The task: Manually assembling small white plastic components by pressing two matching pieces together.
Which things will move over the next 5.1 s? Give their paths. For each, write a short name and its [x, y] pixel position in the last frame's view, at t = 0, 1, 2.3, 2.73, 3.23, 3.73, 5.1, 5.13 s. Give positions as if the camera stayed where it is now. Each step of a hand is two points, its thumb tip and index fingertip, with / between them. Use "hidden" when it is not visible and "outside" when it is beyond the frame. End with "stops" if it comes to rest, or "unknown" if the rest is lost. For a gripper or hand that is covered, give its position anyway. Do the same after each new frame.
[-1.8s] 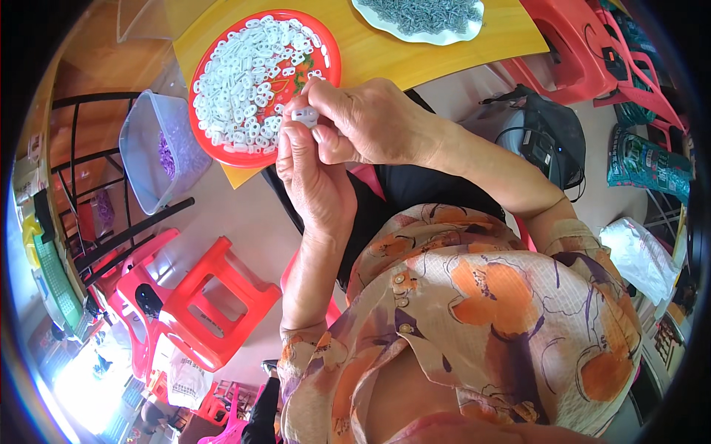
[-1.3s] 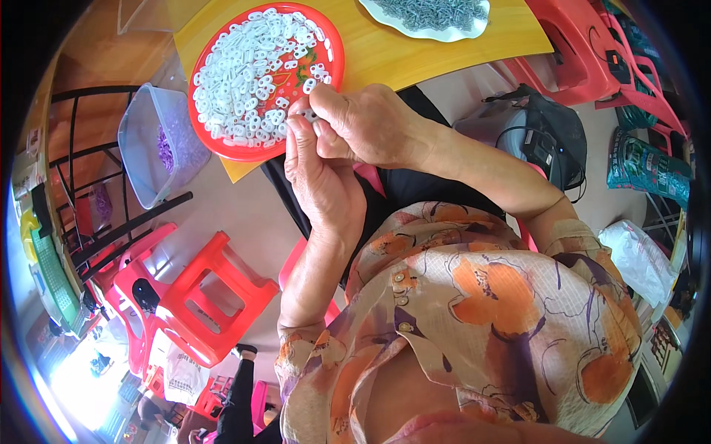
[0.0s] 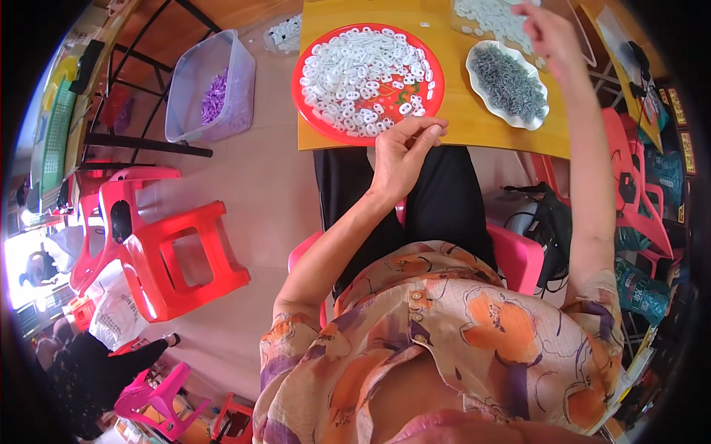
small white plastic piece: hidden hidden [405, 96] [396, 103] [422, 113] [393, 98] hidden hidden
left hand: [433, 138]/[438, 130] [420, 120]/[421, 114] [409, 113]/[408, 98] [400, 116]/[397, 102] [424, 125]/[425, 111] [398, 107]/[398, 97] [354, 94]/[350, 89] [351, 94]/[347, 88]
right hand: outside/[511, 4] [423, 88]/[422, 81] [413, 100]/[414, 88] [390, 58]/[385, 51] [415, 65]/[404, 60] [404, 75]/[395, 67] [429, 96]/[430, 91] [429, 97]/[428, 93]

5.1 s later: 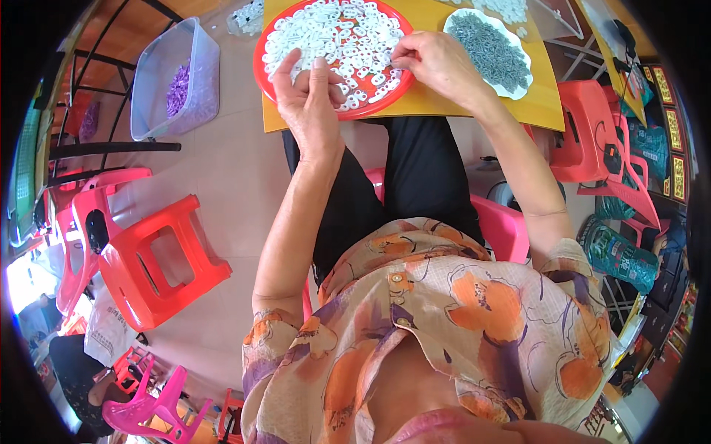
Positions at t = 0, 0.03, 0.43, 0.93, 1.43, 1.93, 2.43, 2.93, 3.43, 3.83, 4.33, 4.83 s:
small white plastic component: hidden hidden hidden hidden [367, 65] [367, 65] [369, 64] [378, 77] [380, 74] [380, 79] [366, 70] [369, 69]
left hand: [320, 69]/[315, 65] [317, 70]/[312, 65] [318, 68]/[323, 61] [334, 69]/[338, 59] [352, 77]/[357, 64] [359, 78]/[358, 61] [361, 81]/[354, 60] [369, 85]/[356, 67] [370, 86]/[369, 79] [374, 90]/[371, 86] [363, 82]/[361, 78] [366, 82]/[363, 77]
right hand: [400, 69]/[400, 64] [400, 70]/[399, 65] [400, 69]/[395, 64] [391, 75]/[391, 74] [381, 75]/[380, 69] [383, 78]/[374, 65] [383, 78]/[377, 65] [387, 81]/[395, 60] [392, 84]/[393, 79] [390, 89]/[393, 86] [339, 51]/[343, 41] [336, 57]/[338, 49]

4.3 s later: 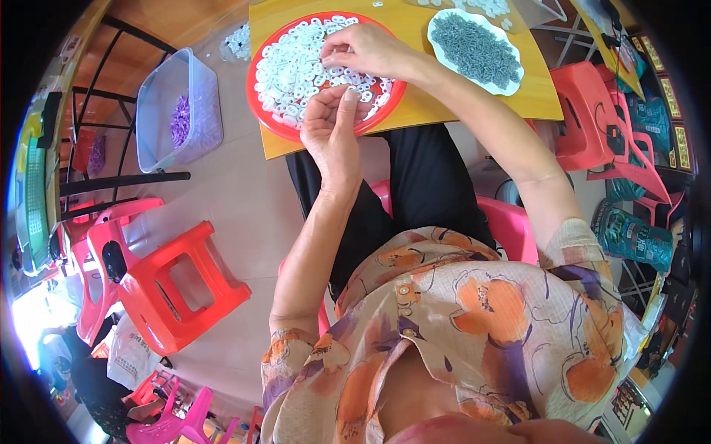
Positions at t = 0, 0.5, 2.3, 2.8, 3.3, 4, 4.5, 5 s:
left hand: [350, 103]/[348, 99] [352, 103]/[350, 97] [341, 104]/[338, 101] [352, 104]/[349, 101] [354, 105]/[352, 104] [354, 103]/[358, 86] [351, 105]/[353, 86] [351, 107]/[356, 92]
right hand: [325, 73]/[328, 62] [324, 79]/[325, 70] [364, 90]/[355, 92] [368, 96]/[362, 92] [367, 96]/[365, 93] [364, 96]/[356, 100] [372, 110]/[374, 105] [374, 123]/[370, 98]

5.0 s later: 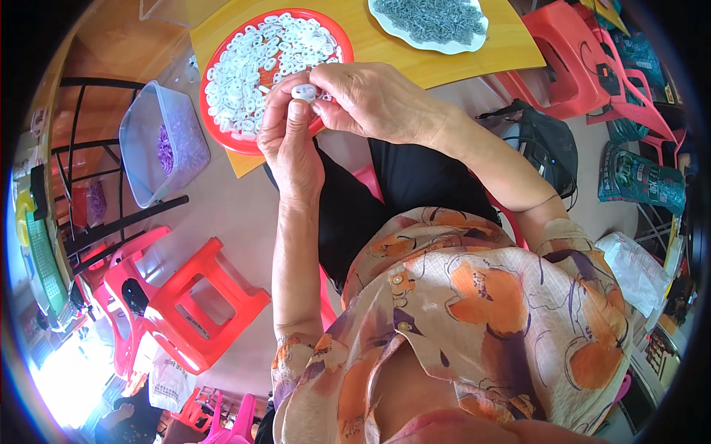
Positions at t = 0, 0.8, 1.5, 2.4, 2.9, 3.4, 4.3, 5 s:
small white plastic component: [304, 92] [314, 106] [301, 101] [303, 104] hidden hidden hidden hidden
left hand: [296, 110]/[299, 93] [300, 125]/[308, 101] [286, 122]/[298, 99] [301, 119]/[301, 98] [375, 118]/[383, 112] [386, 120]/[392, 114] [386, 127]/[390, 121] [341, 110]/[349, 94]
right hand: [323, 119]/[312, 96] [328, 126]/[328, 112] [314, 129]/[318, 111] [311, 109]/[314, 127] outside [330, 79]/[326, 75] [324, 79]/[327, 73] [359, 103]/[351, 100]

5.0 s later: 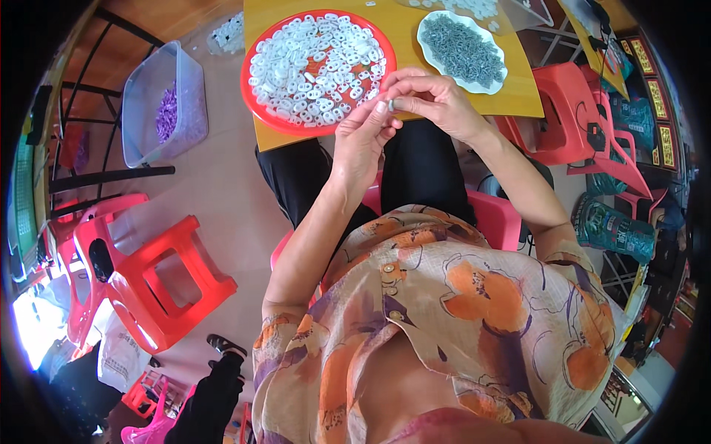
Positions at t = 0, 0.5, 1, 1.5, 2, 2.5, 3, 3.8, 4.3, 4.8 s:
small white plastic piece: [391, 104] [420, 141] [395, 145] [352, 120] [333, 118] [336, 118] [337, 119] [352, 124] [350, 123] [335, 120]
left hand: [378, 113]/[386, 102] [408, 149]/[417, 135] [390, 155]/[395, 142] [344, 134]/[342, 121] [325, 136]/[320, 122] [325, 137]/[322, 123] [324, 137]/[322, 126] [343, 140]/[338, 130] [345, 136]/[341, 127] [328, 133]/[326, 125]
right hand: [396, 112]/[389, 107] [370, 90]/[365, 85] [362, 95]/[361, 90] [358, 105]/[364, 101] [352, 117]/[337, 105] [349, 122]/[333, 106] [350, 121]/[332, 105] [361, 129]/[356, 111] [366, 81]/[357, 72] [363, 73]/[361, 67]

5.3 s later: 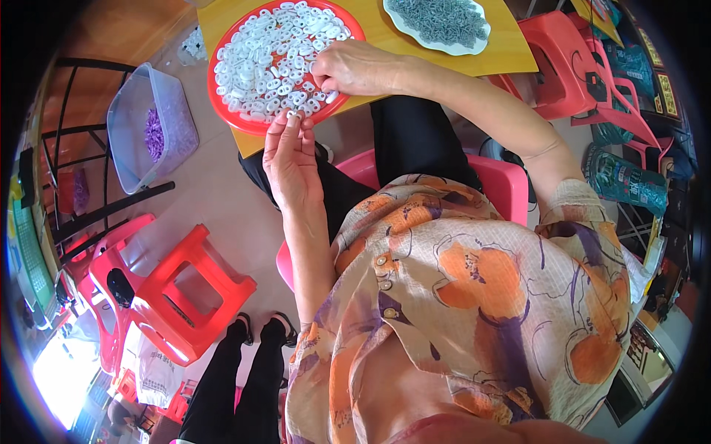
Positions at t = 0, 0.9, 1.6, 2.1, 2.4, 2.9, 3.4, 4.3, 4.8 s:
small white plastic piece: [294, 114] [298, 119] [304, 112] [304, 113] [305, 114] [314, 113] [309, 110] stops
left hand: [289, 131]/[285, 122] [293, 135]/[289, 125] [302, 128]/[295, 120] [301, 128]/[296, 120] [301, 128]/[298, 121] [310, 127]/[305, 122] [305, 126]/[300, 119] [311, 127]/[306, 122] [306, 124]/[301, 117]
right hand: [329, 94]/[334, 90] [322, 97]/[327, 93] [319, 107]/[301, 100] [318, 113]/[291, 102] [317, 117]/[289, 109] [323, 119]/[298, 108] [323, 111]/[312, 102] [324, 120]/[324, 115] [299, 56]/[295, 51]

